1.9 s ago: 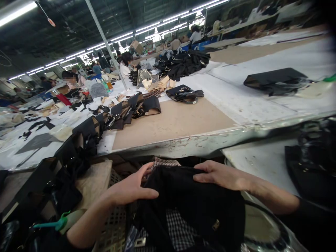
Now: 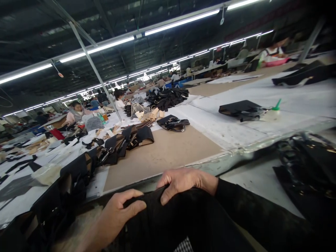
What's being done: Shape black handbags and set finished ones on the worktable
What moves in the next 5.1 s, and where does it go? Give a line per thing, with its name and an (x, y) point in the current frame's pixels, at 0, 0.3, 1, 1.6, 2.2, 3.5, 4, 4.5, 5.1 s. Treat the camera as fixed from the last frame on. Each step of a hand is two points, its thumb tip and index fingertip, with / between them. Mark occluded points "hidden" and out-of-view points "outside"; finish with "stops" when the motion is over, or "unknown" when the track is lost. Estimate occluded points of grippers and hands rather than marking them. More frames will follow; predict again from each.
black handbag with wrapped handles: (176, 218) (179, 227) (180, 235) outside outside (202, 207) (188, 220) outside outside
left hand: (145, 200)/(147, 203) (150, 210)/(152, 211) (154, 216)/(150, 226) (163, 232)/(161, 239) outside (151, 217)/(152, 209) (151, 243)/(154, 213) outside outside/(151, 240)

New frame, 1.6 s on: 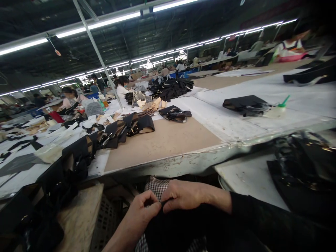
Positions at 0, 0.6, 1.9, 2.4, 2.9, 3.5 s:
black handbag with wrapped handles: (176, 230) (189, 247) (199, 189) (186, 196) (171, 228) (158, 221)
left hand: (162, 205)/(159, 211) (167, 224)/(169, 224) (152, 193)/(152, 187) (153, 211)/(154, 190) outside/(146, 237) (142, 228)/(151, 211)
right hand: (165, 214)/(168, 215) (175, 225)/(177, 230) (218, 165)/(212, 156) (216, 167)/(211, 162) unknown

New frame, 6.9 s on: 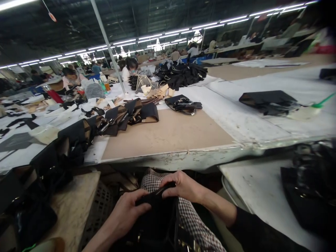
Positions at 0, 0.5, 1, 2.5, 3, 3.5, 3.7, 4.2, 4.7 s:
black handbag with wrapped handles: (156, 223) (160, 225) (162, 227) hidden hidden (145, 236) (173, 248) (174, 234) (177, 232)
right hand: (163, 198)/(161, 191) (161, 200)/(164, 196) (163, 196)/(166, 199) unknown

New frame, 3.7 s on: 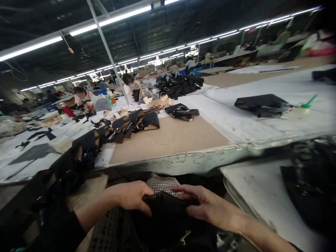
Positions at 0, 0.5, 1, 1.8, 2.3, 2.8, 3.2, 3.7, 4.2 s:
black handbag with wrapped handles: (168, 224) (170, 216) (172, 215) (171, 212) (173, 214) (174, 217) (174, 217) (171, 225) (173, 226)
left hand: (150, 217)/(148, 211) (162, 201)/(163, 204) (159, 203)/(165, 195) (159, 195)/(152, 197) (160, 193)/(154, 198) (161, 193)/(155, 192) (163, 194)/(165, 203) (163, 203)/(164, 207) (155, 209)/(155, 201)
right hand: (191, 216)/(169, 190) (182, 213)/(167, 187) (194, 215)/(196, 219) (194, 201)/(197, 217) (193, 198)/(196, 215) (194, 204)/(193, 217) (188, 201)/(186, 208) (178, 209)/(184, 217) (164, 209)/(163, 209)

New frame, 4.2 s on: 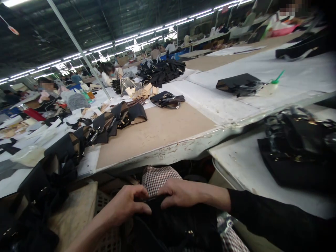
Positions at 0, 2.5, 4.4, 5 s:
black handbag with wrapped handles: (173, 227) outside hidden hidden
left hand: (152, 213)/(151, 203) outside unknown

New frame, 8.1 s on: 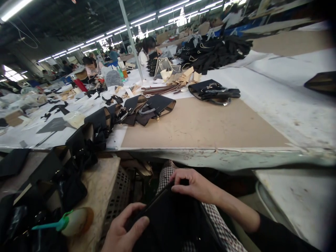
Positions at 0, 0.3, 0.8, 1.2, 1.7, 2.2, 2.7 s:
black handbag with tan interior: (173, 223) (172, 225) (178, 231) (182, 234) (182, 232) (178, 232) (184, 233)
left hand: (147, 216)/(148, 210) (147, 216)/(146, 208) (147, 221)/(150, 218) (151, 219)/(150, 231) (153, 209)/(144, 209) (151, 207)/(149, 211) (154, 208)/(146, 219)
right hand: (172, 189)/(178, 191) (173, 190)/(180, 193) (184, 198)/(188, 201) (180, 193)/(184, 198) (183, 190)/(188, 197) (182, 189)/(191, 196) (184, 191)/(192, 198)

